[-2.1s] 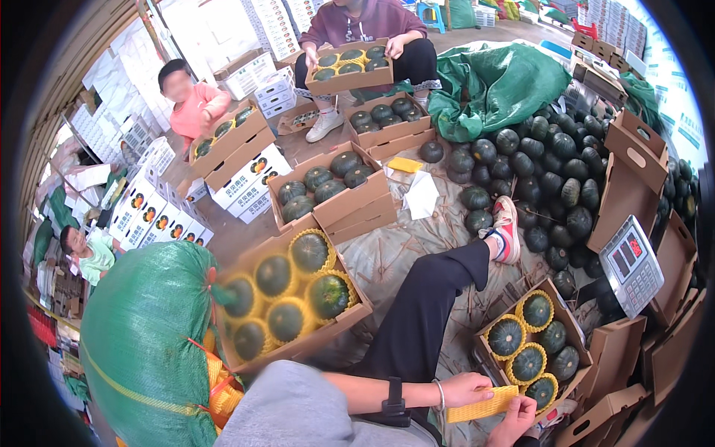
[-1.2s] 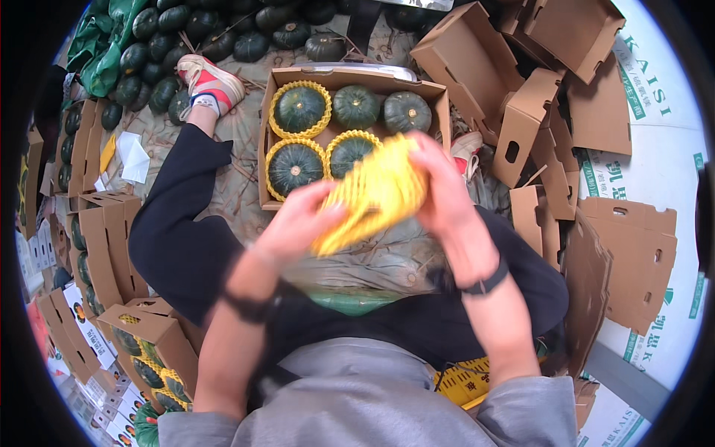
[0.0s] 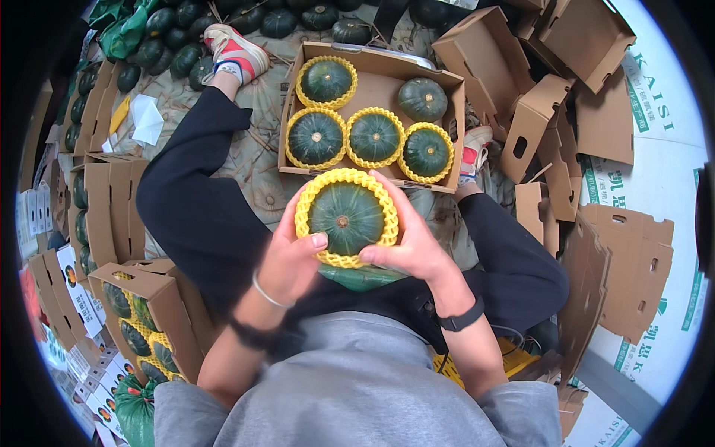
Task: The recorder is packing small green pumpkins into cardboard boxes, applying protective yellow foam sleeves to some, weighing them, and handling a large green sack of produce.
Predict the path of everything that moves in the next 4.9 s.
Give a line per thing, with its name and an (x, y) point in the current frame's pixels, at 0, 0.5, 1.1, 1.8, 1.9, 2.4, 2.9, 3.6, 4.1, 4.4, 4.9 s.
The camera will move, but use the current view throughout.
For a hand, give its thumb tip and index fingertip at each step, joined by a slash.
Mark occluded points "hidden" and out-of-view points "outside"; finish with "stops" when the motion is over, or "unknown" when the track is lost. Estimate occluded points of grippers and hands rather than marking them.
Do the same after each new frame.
yellow foam sleeve: (346, 218) (333, 199) (372, 99) (372, 93) stops
small green pumpkin: (346, 218) (347, 202) (371, 93) stops
yellow foam sleeve: hidden hidden hidden hidden hidden (278, 343) (390, 229) (364, 233) (415, 123) (387, 171) (368, 227)
small green pumpkin: (422, 99) (422, 99) (422, 99) (422, 99) (422, 99) (422, 99) (422, 99) (422, 99) (410, 108) (393, 163) (363, 220)
left hand: (328, 234)/(323, 181) (359, 233)/(308, 159) (131, 337)/(129, 318) (254, 433)/(230, 426) (248, 433)/(234, 415) (244, 337)/(233, 324) (391, 220)/(390, 207) (343, 184)/(382, 161) (408, 113)/(406, 113) (362, 126)/(382, 123) (351, 220)/(366, 201)
right hand: (364, 253)/(373, 170) (336, 237)/(332, 171) (372, 106)/(357, 72) (382, 130)/(382, 105) (373, 142)/(371, 113) (334, 269)/(287, 201) (430, 201)/(438, 190) (398, 244)/(395, 219) (434, 94)/(438, 90) (426, 149)/(440, 144) (404, 210)/(402, 172)

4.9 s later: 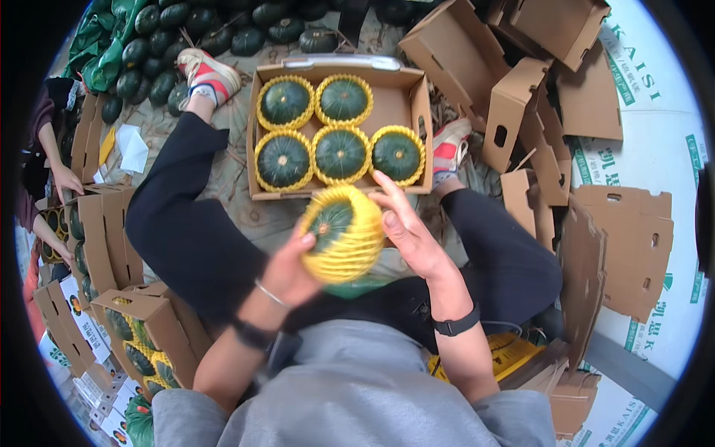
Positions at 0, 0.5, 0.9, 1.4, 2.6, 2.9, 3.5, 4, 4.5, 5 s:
yellow foam sleeve: (343, 101) (343, 101) (343, 101) (341, 103) (126, 388) (133, 383) (133, 383) (133, 383) (149, 354) (149, 361)
small green pumpkin: (343, 99) (343, 99) (343, 99) (341, 102) (126, 387) (132, 384) (132, 384) (132, 384) (148, 356) (148, 362)
yellow foam sleeve: (344, 236) (335, 210) (368, 147) (381, 114) (103, 344) (109, 350) (109, 350) (109, 350) (123, 310) (133, 311)
small green pumpkin: (337, 230) (337, 211) (380, 148) (384, 114) (100, 346) (107, 352) (107, 352) (107, 352) (122, 313) (131, 312)
cardboard box: (340, 131) (340, 131) (340, 131) (340, 131) (149, 374) (154, 365) (154, 365) (154, 365) (174, 344) (174, 350)
left hand: (324, 232)/(341, 211) (330, 234)/(293, 176) (352, 157)/(348, 119) (353, 122)/(355, 84) (175, 446)/(168, 428) (166, 441)/(170, 431) (209, 427)/(203, 421) (234, 374)/(228, 340) (253, 355)/(252, 344) (261, 376)/(261, 365)
right hand: (375, 217)/(374, 178) (348, 255)/(372, 166) (368, 165)/(382, 116) (375, 137)/(372, 96) (94, 328)/(88, 304) (114, 262)/(118, 246) (189, 69)/(176, 64) (154, 194)/(161, 198) (180, 247)/(191, 255) (180, 269)/(190, 283)

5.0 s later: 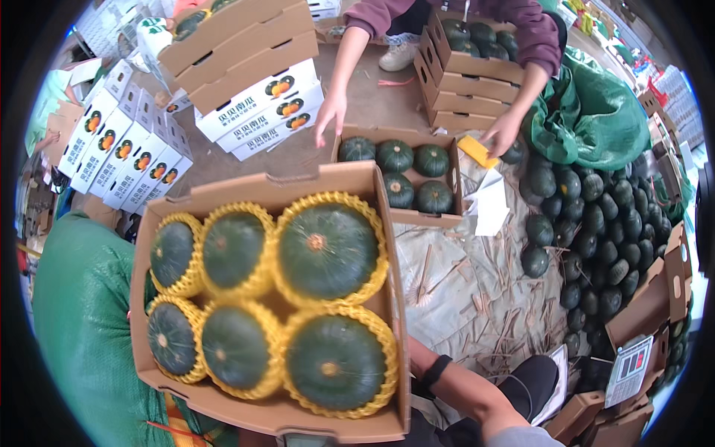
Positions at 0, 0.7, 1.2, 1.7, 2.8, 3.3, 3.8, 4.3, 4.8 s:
yellow foam sleeve: (237, 251) (217, 98) hidden hidden hidden hidden hidden hidden hidden
small green pumpkin: (234, 249) (214, 94) hidden hidden hidden hidden hidden hidden hidden
yellow foam sleeve: (328, 250) (264, 74) hidden hidden hidden hidden hidden hidden hidden
small green pumpkin: (327, 249) (261, 69) hidden hidden hidden hidden hidden hidden hidden
cardboard box: (271, 299) (230, 133) (168, 190) (168, 190) (168, 190) hidden hidden hidden hidden
stack of packed cardboard boxes: hidden (243, 196) (241, 218) stops
large green woven sack: (89, 335) (89, 335) (89, 335) (89, 335) (172, 359) (170, 367) (158, 370) stops
red plastic string: (188, 433) (188, 433) (188, 433) (203, 380) (271, 373) (271, 362) (255, 384) (268, 386) (285, 382)
left hand: (243, 367)/(252, 360) (204, 235)/(222, 220) (238, 383)/(231, 372) (240, 371)/(236, 373) (279, 395)/(271, 381) (311, 433)/(311, 415) (272, 375)/(270, 358) (283, 384)/(273, 362) (296, 381)/(274, 360)
right hand: (375, 292)/(354, 299) (329, 156)/(310, 167) (435, 300)/(431, 296) (445, 343)/(435, 336) (341, 354)/(347, 373) (318, 344)/(320, 344) (309, 403)/(295, 401) (309, 377)/(308, 371) (303, 373)/(310, 365)

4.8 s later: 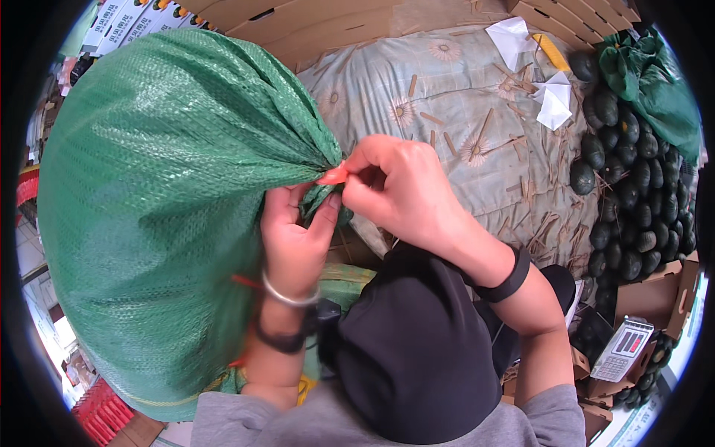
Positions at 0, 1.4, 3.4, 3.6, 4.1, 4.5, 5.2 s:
large green woven sack: (168, 212) (171, 210) (159, 325) (158, 284) (237, 160) stops
red plastic string: (334, 174) (336, 118) (348, 383) (433, 434) (460, 382) stops
cardboard box: hidden hidden hidden hidden (558, 385) (558, 385) (553, 368)
left hand: (339, 191)/(318, 159) (369, 215)/(353, 181) (213, 305)/(210, 291) (268, 256)/(243, 216) (326, 164)/(330, 148) (374, 139)/(373, 131) (530, 139)/(550, 128)
right hand: (352, 179)/(363, 171) (424, 144)/(427, 133) (421, 401)/(420, 395) (576, 442)/(578, 427) (510, 378)/(516, 373) (513, 395)/(513, 394) (536, 366)/(536, 368)

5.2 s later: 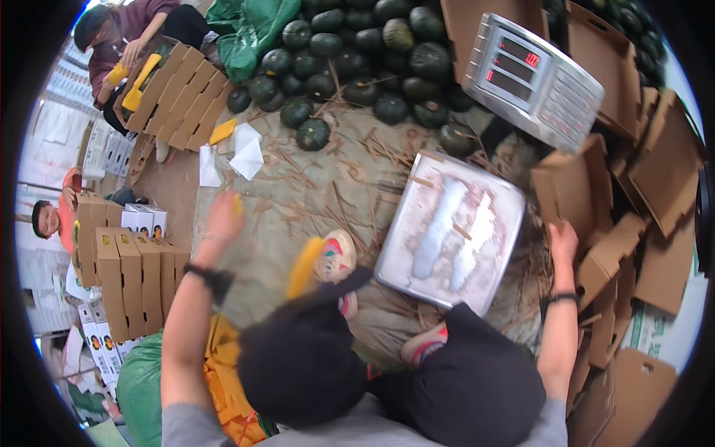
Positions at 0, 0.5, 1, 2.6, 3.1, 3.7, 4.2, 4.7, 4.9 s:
cardboard box: (572, 190) (469, 249) (491, 239) (491, 239) (468, 224) (463, 247) (444, 225) stops
small green pumpkin: (313, 134) (300, 125) (350, 206) (433, 181) stops
small green pumpkin: (296, 112) (296, 112) (296, 112) (416, 214) (412, 225) (396, 219) stops
small green pumpkin: (457, 139) (457, 139) (457, 139) (457, 139) (457, 139) (460, 152) (450, 230) (420, 258) (420, 258)
small green pumpkin: (390, 107) (390, 107) (390, 107) (390, 107) (390, 107) (390, 107) (390, 107) (389, 114) (382, 133)
yellow foam sleeve: (304, 266) (363, 178) stops
yellow foam sleeve: (236, 206) (249, 207) (263, 208) stops
left hand: (240, 210)/(236, 186) (311, 131)/(295, 112) (340, 172)/(349, 172) (413, 190)/(424, 173) (383, 226)/(396, 197) (443, 160)/(472, 133) (404, 183)/(425, 156) (394, 127)/(392, 100) (371, 114)/(394, 122)
right hand: (553, 221)/(558, 219) (450, 326)/(452, 311) (341, 238)/(375, 195) (448, 212)/(443, 197) (410, 234)/(436, 226) (428, 259)/(435, 263) (456, 225)/(478, 216) (434, 236)/(452, 224) (424, 223)/(442, 205)

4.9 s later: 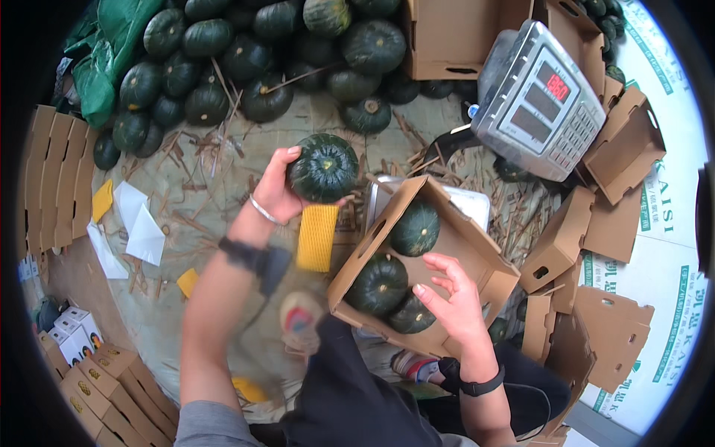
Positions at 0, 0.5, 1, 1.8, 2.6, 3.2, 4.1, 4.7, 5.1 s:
small green pumpkin: (323, 169) (453, 272) (444, 254) stops
small green pumpkin: (267, 98) (267, 98) (333, 155) (479, 272) stops
small green pumpkin: (207, 105) (207, 105) (207, 105) (231, 144) (213, 150) stops
green pumpkin with yellow patch: hidden hidden hidden hidden (342, 238) (436, 296) (475, 356) stops
yellow foam sleeve: hidden hidden hidden hidden hidden hidden (206, 441) (415, 429) (390, 411)
left hand: (301, 143)/(333, 144) (292, 132)/(274, 98) (342, 190)/(308, 120) (233, 135)/(216, 113) (315, 240)/(352, 207) unknown
right hand: (416, 286)/(426, 254) (429, 282)/(468, 244) (432, 272)/(452, 227) (499, 267)/(498, 259) (449, 307)/(460, 251) (423, 298)/(442, 273) (516, 356)/(520, 326) (441, 424)/(437, 414) (410, 399)/(425, 397)

